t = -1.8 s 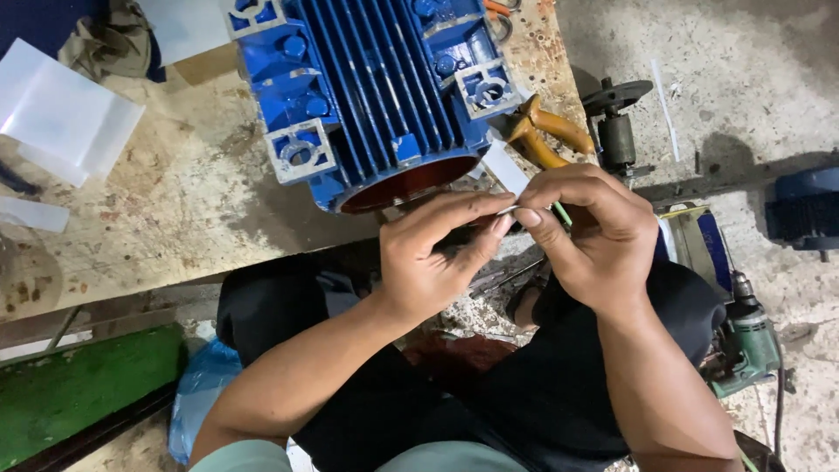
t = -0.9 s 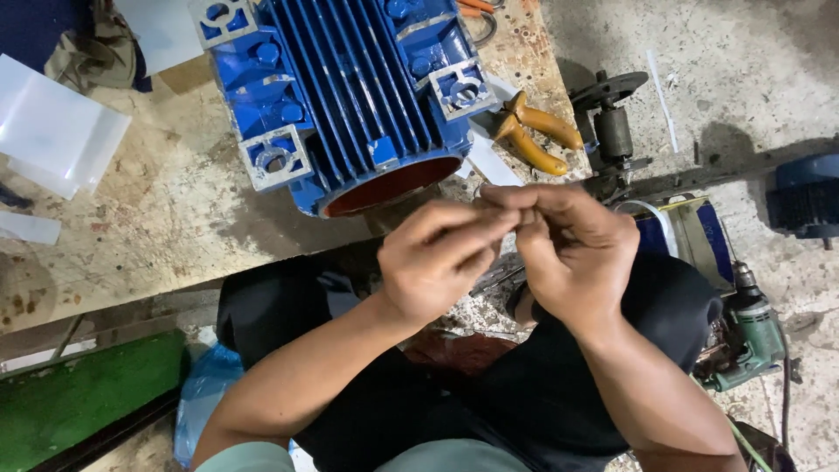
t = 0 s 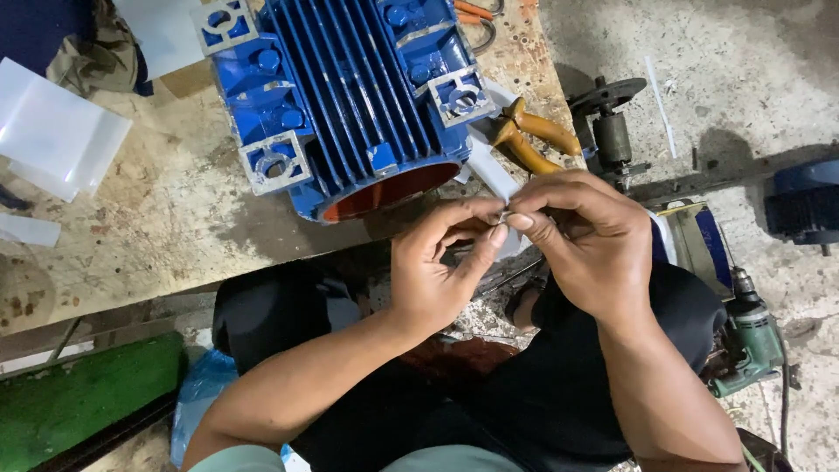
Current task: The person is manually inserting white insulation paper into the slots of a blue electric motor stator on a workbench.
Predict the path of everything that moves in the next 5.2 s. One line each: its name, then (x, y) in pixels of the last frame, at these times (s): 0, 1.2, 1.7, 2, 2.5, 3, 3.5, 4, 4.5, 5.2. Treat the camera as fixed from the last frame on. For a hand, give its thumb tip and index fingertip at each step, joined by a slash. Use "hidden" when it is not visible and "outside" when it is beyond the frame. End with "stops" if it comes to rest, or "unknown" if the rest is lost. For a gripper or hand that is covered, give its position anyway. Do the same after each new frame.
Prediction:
blue finned motor stator: (351, 98) (351, 98) (351, 98) (351, 98) (329, 97) (357, 94) (368, 99) (372, 100) stops
white insulation paper strip: (509, 223) (495, 224) (466, 232) (432, 228) hidden hidden hidden hidden hidden hidden
left hand: (500, 239)/(498, 208) (485, 226)/(478, 200) (463, 241)/(455, 213) (340, 305)/(327, 294) (338, 196)/(147, 48) (382, 212)/(208, 87) (388, 211)/(256, 121) (375, 212)/(254, 115) (378, 220)/(288, 146) (375, 216)/(269, 133)
right hand: (509, 220)/(516, 208) (486, 232)/(487, 208) (459, 249)/(460, 219) (428, 236)/(433, 222) (406, 211)/(408, 196) (406, 207)/(421, 197) (413, 191)/(424, 184) (408, 190)/(418, 190) (405, 212)/(424, 200) (394, 230)/(423, 186)

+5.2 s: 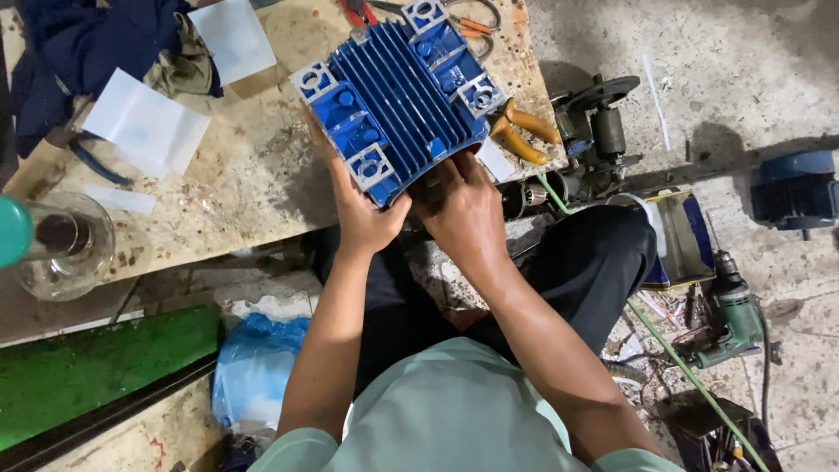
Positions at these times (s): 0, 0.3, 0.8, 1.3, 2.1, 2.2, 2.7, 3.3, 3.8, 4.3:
yellow-handled pliers: (513, 127) (513, 127) (513, 127) (513, 127) (558, 122) (572, 136) (545, 250) (560, 220) (549, 235) (546, 240)
white insulation paper strip: (497, 160) (497, 160) (497, 160) (497, 160) (490, 161) (486, 170) (494, 243) (479, 220) (484, 220) (474, 223)
left hand: (396, 189)/(327, 126) (397, 190)/(334, 128) (397, 188)/(322, 126) (389, 194)/(325, 135) (499, 194)/(501, 188) (498, 187)/(505, 186) (502, 226)/(494, 206) (491, 210)/(498, 198) (488, 212)/(492, 206) (498, 204)/(499, 199)
right hand: (410, 200)/(433, 166) (423, 192)/(435, 171) (432, 170)/(436, 169) (435, 164)/(442, 162) (563, 144)/(593, 104) (586, 164)/(603, 121) (503, 235)/(540, 258) (506, 201)/(548, 235) (498, 196)/(522, 234) (509, 199)/(531, 236)

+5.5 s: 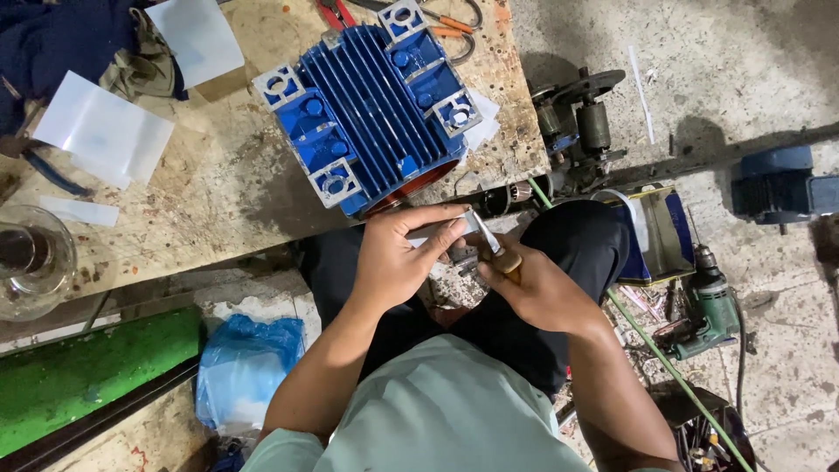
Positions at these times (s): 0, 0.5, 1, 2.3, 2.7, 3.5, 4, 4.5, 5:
yellow-handled pliers: (503, 258) (502, 247) (515, 240) (512, 253) (507, 258) (515, 258) (514, 262) (495, 258) (492, 255)
white insulation paper strip: (448, 228) (447, 229) (469, 227) (448, 241) (452, 242) (451, 241) (443, 242) (441, 232) (440, 229)
left hand: (460, 222)/(466, 211) (468, 224)/(471, 211) (470, 217)/(459, 200) (462, 238)/(465, 224) (469, 236)/(466, 225) (470, 226)/(471, 223) (463, 227)/(475, 240) (461, 226)/(461, 212) (460, 224)/(462, 210)
right hand: (485, 265)/(476, 255) (499, 243)/(486, 247) (472, 250)/(478, 254) (478, 229)/(496, 256) (484, 226)/(494, 254) (476, 229)/(496, 264) (469, 238)/(504, 271) (472, 264)/(471, 258) (465, 259)/(467, 252)

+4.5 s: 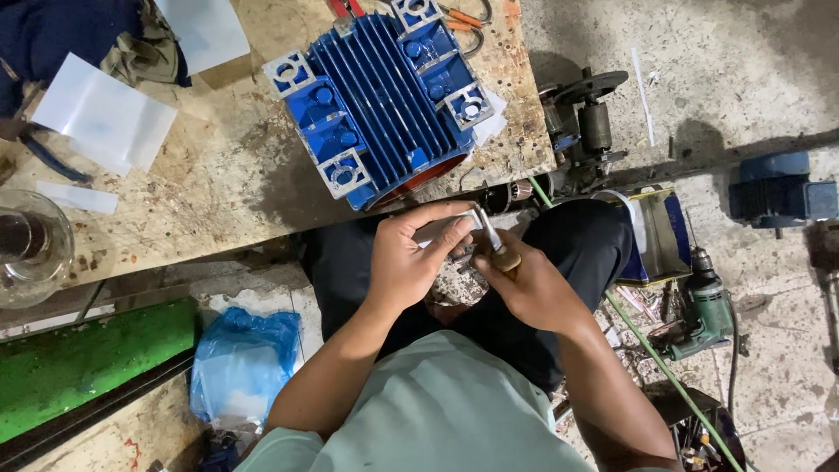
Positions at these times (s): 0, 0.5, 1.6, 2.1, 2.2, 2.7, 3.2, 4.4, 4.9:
yellow-handled pliers: (502, 254) (498, 251) (495, 246) (528, 143) (516, 132) stops
white insulation paper strip: (448, 227) (448, 224) (442, 221) (447, 206) (452, 208) (476, 240) (483, 223) (485, 215) (500, 225)
left hand: (469, 221)/(469, 207) (468, 219)/(470, 205) (464, 213)/(464, 197) (451, 204)/(452, 184) (453, 210)/(457, 192) (472, 202)/(486, 190) (485, 230)/(483, 207) (484, 226)/(480, 209) (498, 241)/(485, 211)
right hand: (478, 260)/(476, 254) (469, 255)/(472, 248) (473, 246)/(472, 242) (527, 168)/(536, 120) (507, 157)/(526, 103) (466, 240)/(467, 231) (495, 214)/(496, 208) (500, 211)/(492, 187) (507, 212)/(517, 202)

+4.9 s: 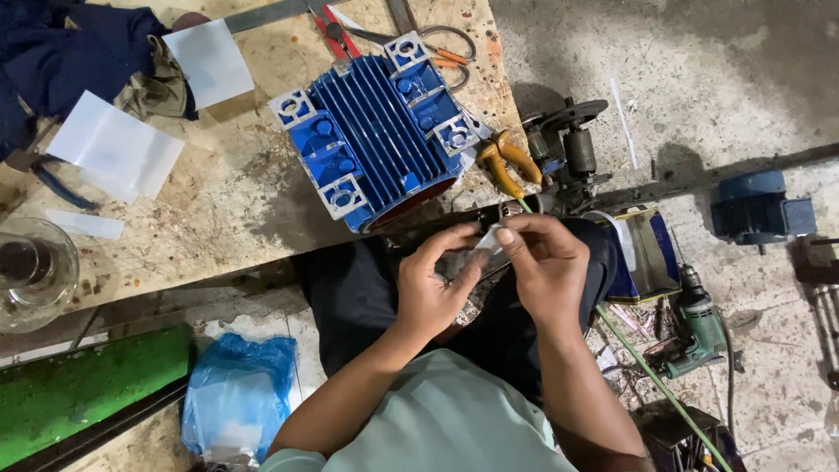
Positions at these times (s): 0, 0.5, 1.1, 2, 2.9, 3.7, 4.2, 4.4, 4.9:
white insulation paper strip: (488, 243) (476, 233) (473, 231) (467, 228) hidden hidden hidden hidden hidden
left hand: (486, 258)/(473, 229) (480, 242)/(475, 229) (466, 260)/(487, 246) (469, 234)/(464, 210) (377, 203)/(250, 141) (398, 189)/(276, 116) (396, 189)/(278, 125) stops
right hand: (494, 230)/(503, 221) (487, 233)/(489, 226) (492, 242)/(474, 232) (468, 244)/(467, 228) (419, 209)/(421, 190) (416, 181)/(423, 179) (412, 197)/(419, 178) (419, 209)/(424, 186) (413, 201)/(425, 197)

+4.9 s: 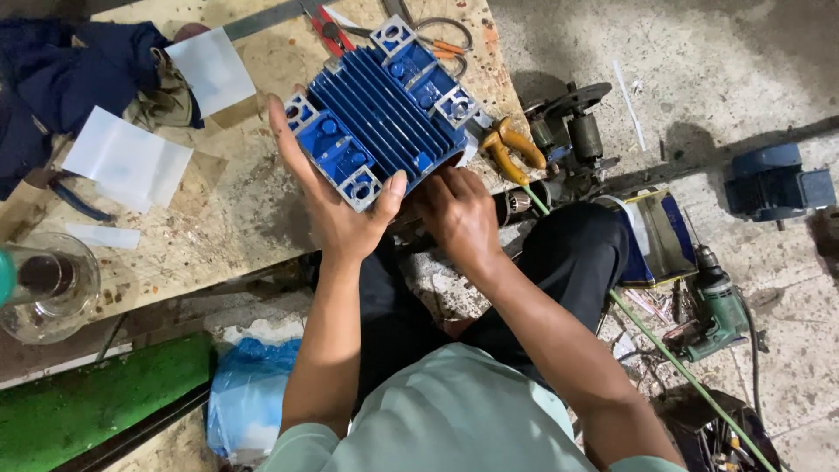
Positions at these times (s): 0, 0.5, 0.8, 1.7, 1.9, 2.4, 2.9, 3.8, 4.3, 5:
white insulation paper strip: (468, 148) (468, 148) (468, 148) (468, 148) (468, 148) (464, 174) (453, 182) (504, 260) (482, 261) (459, 257)
left hand: (397, 177)/(279, 119) (396, 177)/(281, 119) (398, 179)/(284, 119) (394, 180)/(296, 144) (400, 193)/(307, 152) (383, 178)/(298, 157) (369, 178)/(311, 152) (501, 258)/(517, 249) (494, 261)/(497, 247) (464, 251)/(468, 239)
right hand: (416, 193)/(428, 188) (420, 192)/(432, 188) (432, 173)/(439, 171) (458, 171)/(468, 159) (446, 207)/(460, 180) (459, 206)/(462, 187) (468, 211)/(453, 202) (514, 246)/(513, 239) (515, 254)/(505, 257) (475, 255)/(476, 249)

